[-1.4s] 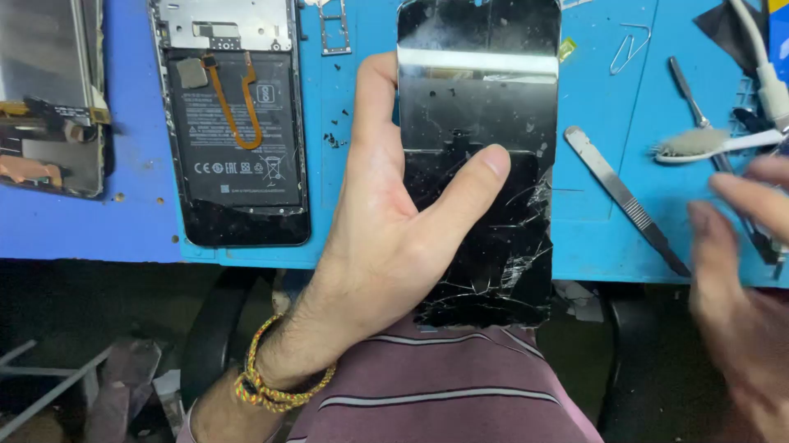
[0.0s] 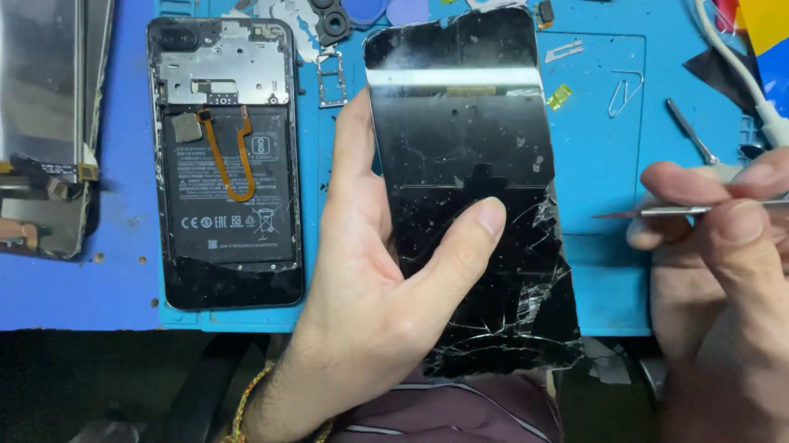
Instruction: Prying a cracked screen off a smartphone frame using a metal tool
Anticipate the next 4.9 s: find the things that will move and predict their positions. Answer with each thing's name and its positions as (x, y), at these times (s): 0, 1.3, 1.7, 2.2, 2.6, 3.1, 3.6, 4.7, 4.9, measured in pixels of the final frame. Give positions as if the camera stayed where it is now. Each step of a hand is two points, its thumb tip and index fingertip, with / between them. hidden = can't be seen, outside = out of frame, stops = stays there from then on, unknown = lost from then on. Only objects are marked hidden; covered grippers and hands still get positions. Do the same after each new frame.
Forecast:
cracked black phone screen: (469, 191) (482, 204) (475, 205) (470, 205) (479, 217) (475, 203) (476, 197) (472, 206) (468, 200)
metal scalpel with ribbed handle: (734, 208) (708, 216) (702, 217) (702, 219) (708, 228) (722, 217) (698, 222) (692, 242) (701, 256)
left hand: (493, 201)/(439, 76) (509, 213)/(445, 89) (507, 219)/(417, 77) (502, 217)/(419, 79) (495, 210)/(453, 94) (504, 216)/(425, 78) (499, 204)/(427, 80) (485, 206)/(436, 95) (487, 202)/(412, 78)
right hand: (739, 204)/(739, 177) (677, 193)/(702, 183) (667, 201)/(693, 187) (658, 203)/(690, 189) (668, 224)/(692, 199) (695, 200)/(707, 192) (671, 210)/(694, 184) (667, 237)/(696, 207) (662, 246)/(695, 231)

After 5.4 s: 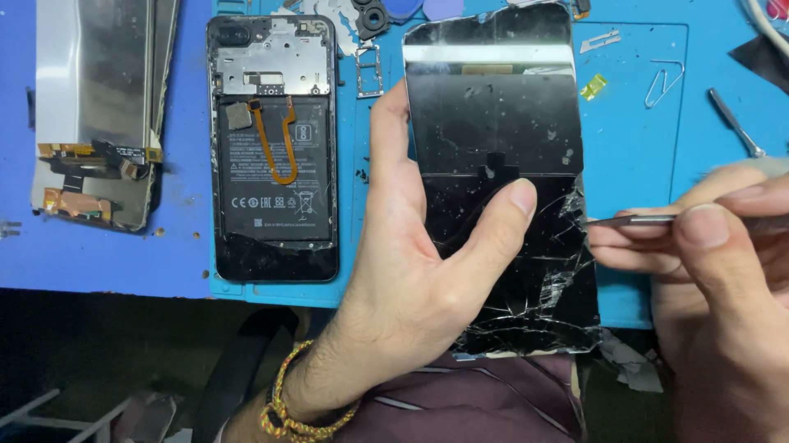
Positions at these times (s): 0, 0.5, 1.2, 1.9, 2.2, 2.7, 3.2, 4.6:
right hand: (698, 207)/(729, 189) (681, 201)/(711, 187) (684, 202)/(714, 187) (707, 193)/(710, 190) (707, 198)/(725, 184) (708, 193)/(724, 178) (688, 195)/(712, 183) (676, 205)/(702, 191)

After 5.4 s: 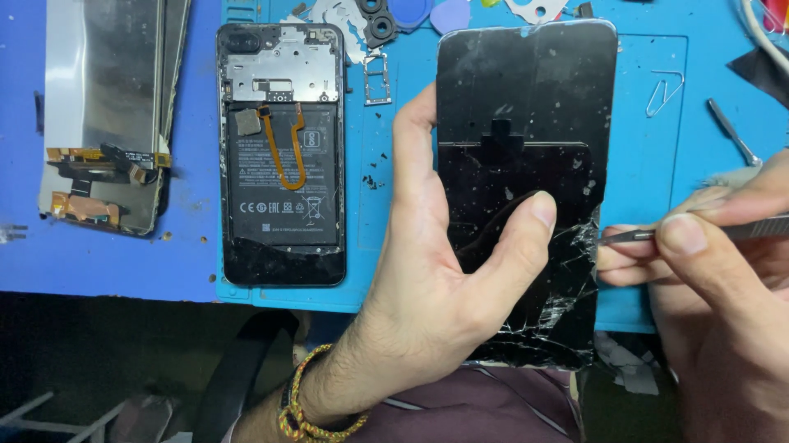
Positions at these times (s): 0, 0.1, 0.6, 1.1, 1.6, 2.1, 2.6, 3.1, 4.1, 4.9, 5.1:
metal scalpel with ribbed handle: (732, 231) (732, 232) (741, 233) (739, 257) (735, 252) (730, 231) (737, 234) (738, 236) (736, 254) (747, 245) (738, 257)
left hand: (541, 199)/(481, 81) (539, 198)/(483, 83) (545, 191)/(494, 87) (535, 187)/(474, 81) (537, 189)/(474, 87) (546, 198)/(477, 80) (533, 185)/(476, 73) (522, 177)/(478, 77) (519, 165)/(485, 80) (517, 167)/(474, 85) (517, 172)/(467, 79)
right hand: (677, 217)/(704, 206) (674, 217)/(704, 206) (674, 219)/(717, 206) (673, 236)/(725, 240) (677, 233)/(714, 231) (666, 213)/(709, 201) (671, 224)/(715, 210) (670, 228)/(711, 216) (664, 240)/(712, 232) (708, 225)/(696, 223) (673, 243)/(702, 235)

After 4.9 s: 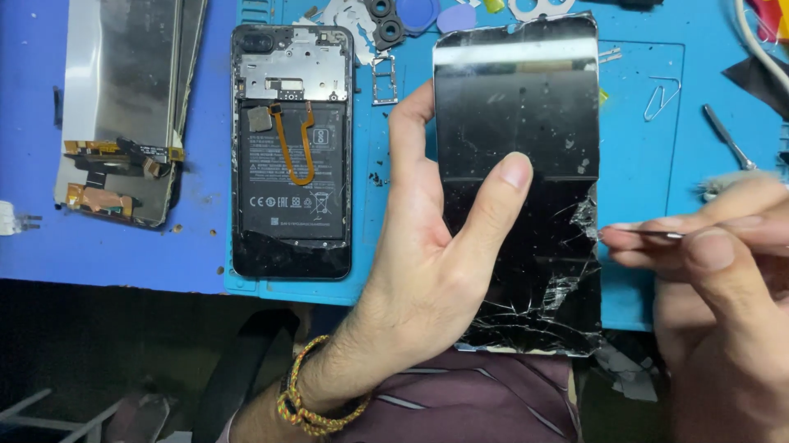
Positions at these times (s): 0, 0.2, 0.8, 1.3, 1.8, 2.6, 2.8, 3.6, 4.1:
cracked black phone screen: (519, 186) (519, 183) (517, 181) (518, 182) (522, 179) (505, 171) (502, 170) (496, 169) (491, 160)
metal scalpel with ribbed handle: (737, 242) (728, 254) (724, 246) (746, 232) (744, 220) (725, 227) (732, 216) (716, 233) (731, 228)
left hand: (517, 161)/(477, 85) (517, 166)/(470, 78) (517, 163)/(472, 82) (515, 162)/(472, 87) (521, 164)/(473, 81) (503, 153)/(446, 77) (523, 170)/(444, 76) (520, 176)/(430, 76) (528, 175)/(414, 64)
right hand: (700, 223)/(690, 221) (667, 240)/(695, 232) (663, 236)/(704, 229) (700, 212)/(719, 208) (704, 197)/(730, 195) (709, 210)/(741, 198) (708, 200)/(729, 189) (692, 213)/(705, 209) (714, 211)/(717, 204)

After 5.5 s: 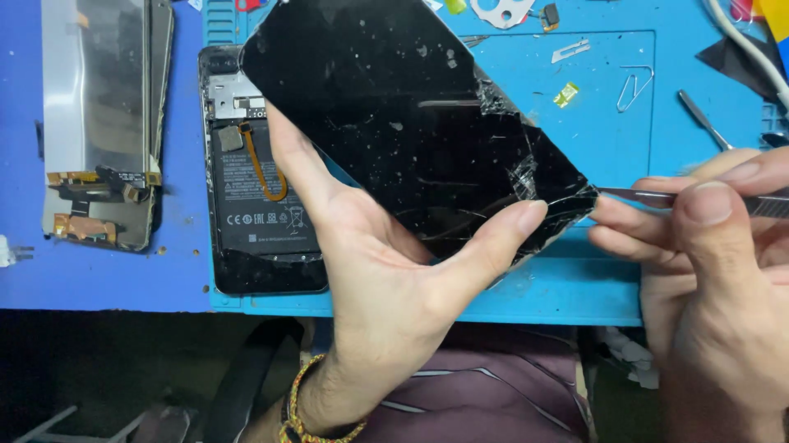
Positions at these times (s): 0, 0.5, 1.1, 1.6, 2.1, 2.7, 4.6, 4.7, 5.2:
cracked black phone screen: (413, 132) (417, 117) (450, 186) (438, 185) (438, 185) (429, 187) (435, 169) (429, 175) (429, 187)
metal scalpel with ribbed handle: (727, 204) (784, 166) (741, 182) (717, 188) (717, 193) (709, 196) (758, 160) (767, 180) (690, 144)
left hand: (530, 202)/(287, 73) (550, 168)/(508, 114) (585, 198)/(541, 156) (570, 204)/(526, 160) (551, 200)/(505, 155) (544, 202)/(490, 146) (586, 200)/(542, 125) (591, 211)/(551, 134) (552, 200)/(508, 133)
right hand: (710, 172)/(727, 166) (731, 130)/(775, 140) (706, 151)/(743, 153) (697, 159)/(719, 156) (698, 170)/(717, 161) (700, 168)/(681, 177) (591, 215)/(594, 167) (595, 195)/(605, 183) (626, 154)/(630, 164)

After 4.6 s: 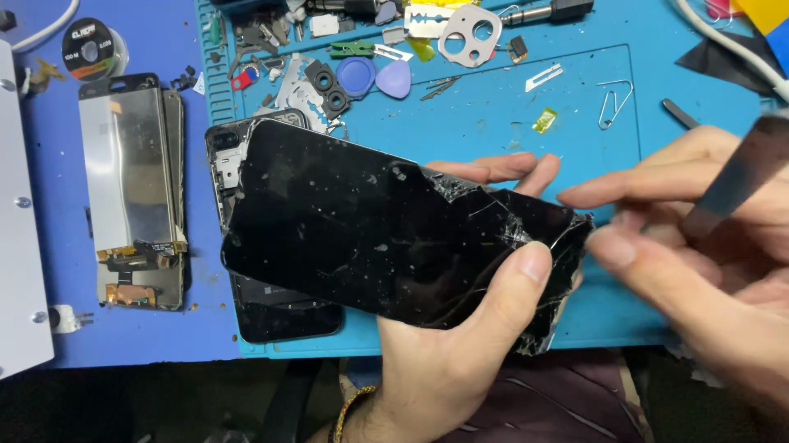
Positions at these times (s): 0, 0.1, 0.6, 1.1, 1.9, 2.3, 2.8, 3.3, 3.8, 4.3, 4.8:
cracked black phone screen: (402, 234) (398, 239) (399, 251) (398, 235) (420, 228) (420, 227) (420, 226) (426, 226) (409, 239) (441, 222) (432, 224)
metal scalpel with ribbed handle: (737, 176) (746, 198) (665, 166) (706, 223) (712, 218) (715, 215) (707, 216) (706, 213) stops
left hand: (539, 254)/(498, 180) (548, 262)/(507, 187) (505, 258)/(470, 188) (515, 246)/(458, 175) (515, 239)/(470, 179) (523, 241)/(479, 178) (533, 245)/(487, 182) (535, 246)/(488, 182) (543, 251)/(497, 184) (539, 245)/(498, 175) (539, 247)/(495, 179)
right hand: (580, 240)/(576, 194) (579, 221)/(586, 210) (603, 180)/(608, 190) (774, 175)/(712, 154) unknown

